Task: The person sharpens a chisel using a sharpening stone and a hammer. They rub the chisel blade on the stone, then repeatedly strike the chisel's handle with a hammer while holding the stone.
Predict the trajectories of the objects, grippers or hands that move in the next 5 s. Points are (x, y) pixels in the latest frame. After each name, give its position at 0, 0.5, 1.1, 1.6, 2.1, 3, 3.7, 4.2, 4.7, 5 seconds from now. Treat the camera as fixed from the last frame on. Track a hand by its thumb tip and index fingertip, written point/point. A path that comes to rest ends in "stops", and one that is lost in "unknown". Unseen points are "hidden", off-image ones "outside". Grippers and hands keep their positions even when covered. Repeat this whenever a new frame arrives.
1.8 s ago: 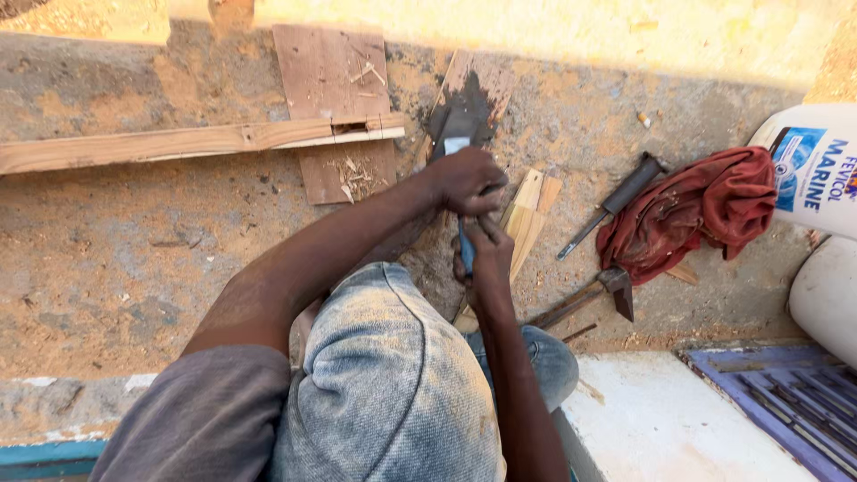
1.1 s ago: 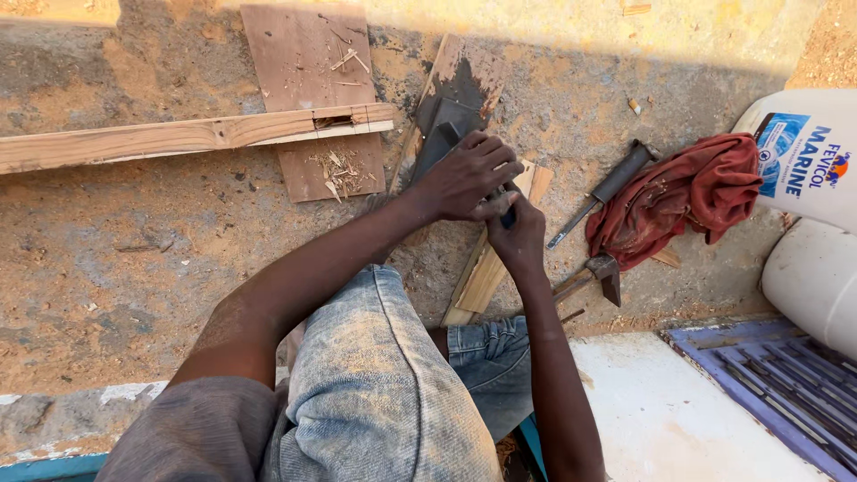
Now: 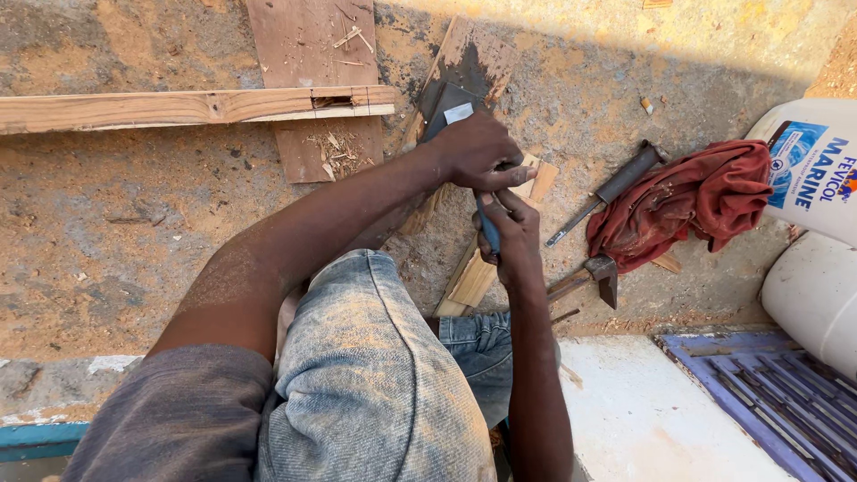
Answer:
wide chisel with blue handle: (479, 201) (460, 204) (437, 240) (469, 196) (457, 193) (420, 266) (471, 174) (528, 223) (500, 267) (484, 247)
left hand: (522, 181)/(486, 177) (493, 197)/(473, 193) (474, 220)/(457, 209) (497, 190)/(478, 180) (492, 180)/(476, 168) (458, 228)/(444, 214) (521, 156)/(511, 140) (508, 170)/(523, 108) (514, 256)/(520, 214) (519, 242)/(511, 220)
right hand: (485, 208)/(475, 203) (462, 220)/(452, 213) (449, 234)/(441, 231) (469, 213)/(459, 212) (463, 204)/(451, 196) (437, 240)/(428, 240) (484, 180)/(476, 166) (501, 258)/(509, 227) (512, 291)/(461, 283) (482, 270)/(453, 237)

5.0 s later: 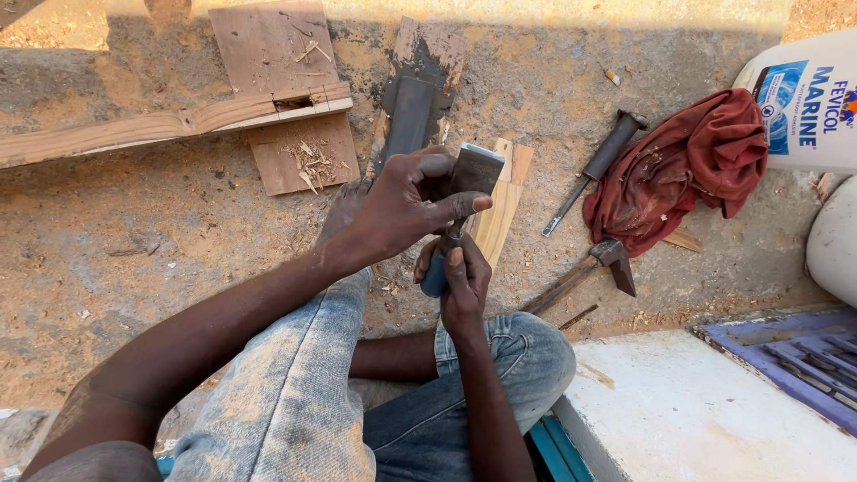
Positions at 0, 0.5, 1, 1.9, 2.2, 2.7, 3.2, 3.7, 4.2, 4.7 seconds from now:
wide chisel with blue handle: (457, 225) (458, 210) (467, 207) (485, 234) (477, 232) (477, 227) (479, 226) (481, 233) (472, 233) (487, 222)
left hand: (484, 205)/(477, 190) (480, 167)/(473, 182) (478, 158)/(478, 180) (483, 216)/(505, 187) (497, 209)/(497, 200) (493, 202)/(513, 173) (480, 196)/(494, 137) (492, 217)/(488, 110) (502, 190)/(458, 89) (447, 167)/(407, 75)
right hand: (460, 250)/(432, 228) (460, 231)/(449, 226) (470, 226)/(458, 225) (498, 255)/(454, 256) (490, 253)/(461, 264) (487, 249)/(456, 243) (486, 247)/(465, 235) (471, 255)/(456, 256) (480, 245)/(444, 257) (482, 223)/(463, 228)

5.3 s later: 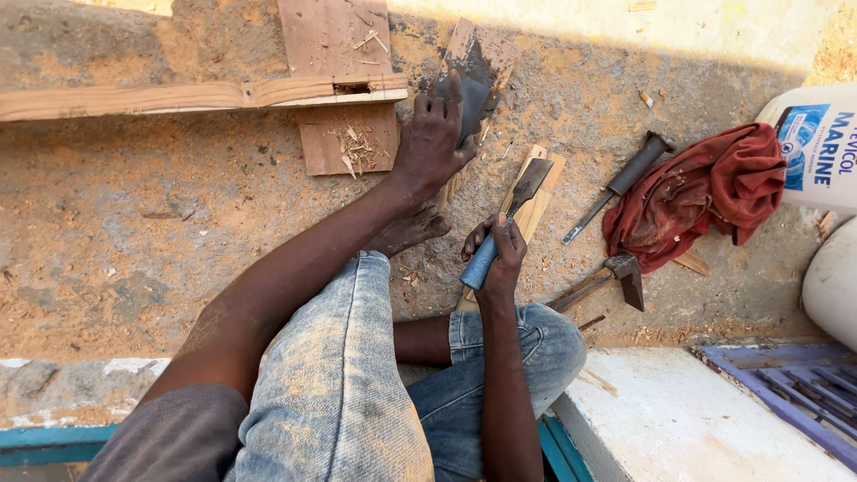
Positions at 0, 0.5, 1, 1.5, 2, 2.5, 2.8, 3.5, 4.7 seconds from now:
wide chisel with blue handle: (508, 220) (497, 218) (492, 222) (485, 226) (492, 220) (514, 168) (510, 165) (501, 151) (481, 194)
dark grey sharpening stone: (462, 118) (447, 131) (449, 131) (455, 128) (457, 125) (456, 125) (457, 120) (440, 97) (440, 97)
left hand: (473, 146)/(448, 67) (449, 128)/(455, 71) (449, 171)/(427, 103) (459, 172)/(434, 101) (466, 159)/(445, 88) (469, 155)/(436, 75) (472, 153)/(440, 75) (475, 195)/(474, 121) (534, 186)/(539, 90)
right hand: (504, 218)/(486, 226) (494, 213)/(477, 224) (486, 217)/(475, 230) (478, 224)/(468, 237) (480, 225)/(474, 232) (509, 181)/(517, 165) (503, 179)/(512, 166) (505, 165)/(500, 138) (470, 201)/(477, 177)

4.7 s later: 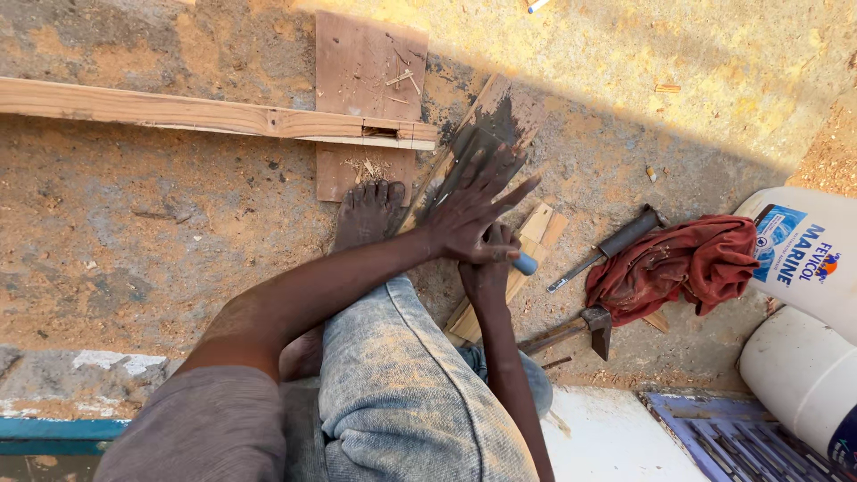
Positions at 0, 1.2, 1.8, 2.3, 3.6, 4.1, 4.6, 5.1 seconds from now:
wide chisel with blue handle: (485, 238) (509, 211) (495, 234) (528, 192) (526, 184) (527, 225) (500, 243) (499, 219)
left hand: (538, 249)/(562, 162) (550, 222)/(573, 140) (531, 253)/(555, 174) (565, 205)/(575, 124) (568, 198)/(584, 112) (534, 212)/(544, 160) (524, 199)/(518, 200) (505, 178)/(521, 196)
right hand: (470, 236)/(481, 215) (486, 212)/(495, 200) (468, 239)/(485, 213) (503, 194)/(514, 178) (498, 188)/(514, 177) (566, 213)/(529, 203) (534, 230)/(496, 221) (497, 226)/(509, 202)

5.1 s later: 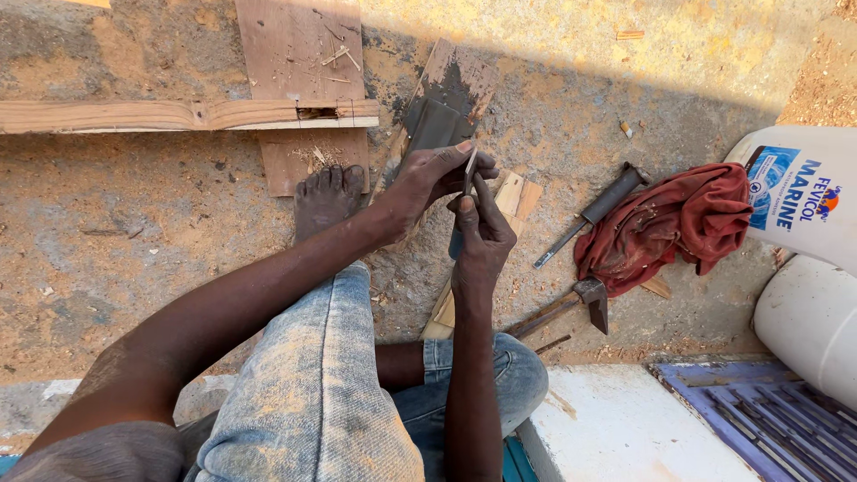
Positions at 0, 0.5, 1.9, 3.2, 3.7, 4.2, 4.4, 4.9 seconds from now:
wide chisel with blue handle: (466, 194) (465, 188) (612, 309) (565, 310) (557, 350) (493, 317) (477, 130) (474, 48)
red cloth rag: (664, 224) (664, 224) (664, 224) (640, 257) (624, 240) stops
long wooden beam with mortise slots: (188, 115) (188, 115) (188, 115) (188, 115) (188, 115) (41, 83) (76, 107) (110, 167)
left hand: (461, 147)/(485, 166) (460, 148)/(483, 164) (641, 266)/(589, 195) (624, 289)/(625, 289) (516, 165)/(513, 140) (63, 162)/(14, 43) (66, 138)/(40, 89) (21, 186)/(22, 146)
right hand: (465, 202)/(478, 177) (459, 199)/(477, 175) (641, 278)/(626, 287) (588, 302)/(584, 295) (571, 353)/(561, 337) (528, 313)/(496, 259) (513, 81)/(499, 19) outside/(477, 32)

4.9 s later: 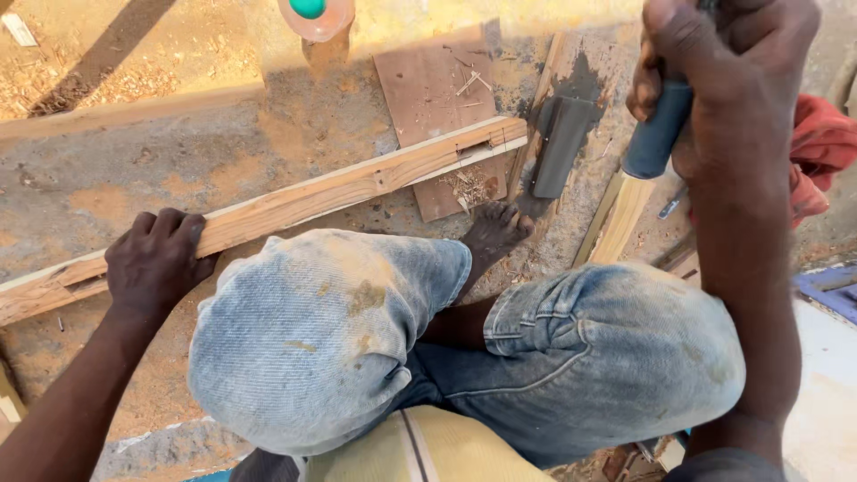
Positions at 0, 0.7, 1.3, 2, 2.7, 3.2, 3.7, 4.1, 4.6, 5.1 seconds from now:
wide chisel with blue handle: (674, 74) (573, 137) (802, 216) hidden hidden (810, 125) (830, 156) (769, 214) (512, 237) (439, 213)
dark grey sharpening stone: (562, 147) (555, 122) (634, 120) stops
short stained wooden board: (562, 141) (550, 130) (619, 133) stops
long wooden beam with mortise slots: (254, 220) (380, 111) (172, 171) outside (214, 156) (237, 148) (257, 138) (301, 139) (305, 175) (305, 175)
left hand: (208, 258)/(199, 226) (176, 199)/(143, 185) (223, 186)/(197, 143) (236, 196)/(210, 161) (234, 203)/(209, 171) (221, 195)/(195, 163) (209, 172)/(186, 137) (194, 214)/(173, 191) (194, 260)/(156, 191) (472, 284)/(512, 282)
right hand: (659, 26)/(670, 53) (522, 150)/(570, 149) (831, 166)/(834, 158) (559, 136)/(545, 132) (778, 104)/(746, 107) outside/(825, 82) outside/(819, 145) (821, 188)/(749, 218) (534, 209)/(514, 224) (505, 233)/(490, 210)

